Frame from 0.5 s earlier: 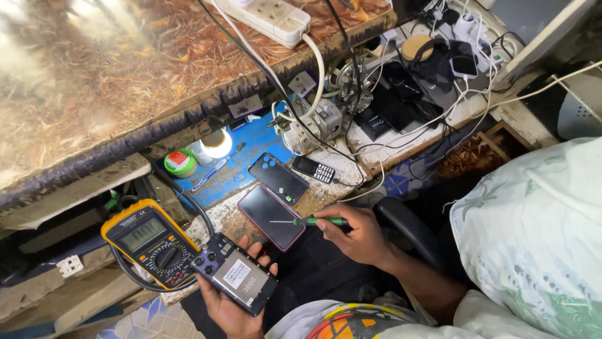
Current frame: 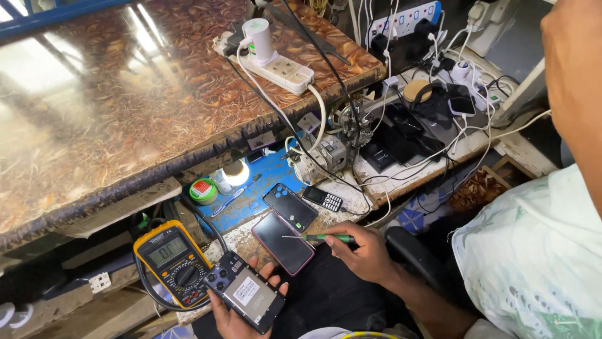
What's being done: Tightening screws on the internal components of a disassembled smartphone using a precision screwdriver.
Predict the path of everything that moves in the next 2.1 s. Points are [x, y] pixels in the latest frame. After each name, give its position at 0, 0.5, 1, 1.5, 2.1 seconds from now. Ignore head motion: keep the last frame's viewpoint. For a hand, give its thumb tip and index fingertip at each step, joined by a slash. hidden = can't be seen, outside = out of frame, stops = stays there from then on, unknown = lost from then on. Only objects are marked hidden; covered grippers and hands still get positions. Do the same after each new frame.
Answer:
green precision screwdriver: [322, 237] [330, 223] [332, 223] [330, 222] [308, 224]
left hand: [210, 292]/[256, 262] [220, 279]/[277, 265] [212, 290]/[262, 262] [204, 311]/[255, 265] [215, 302]/[276, 266]
right hand: [329, 243]/[322, 234] [335, 225]/[330, 218] [337, 226]/[332, 222] [337, 221]/[336, 216] [314, 223]/[312, 219]

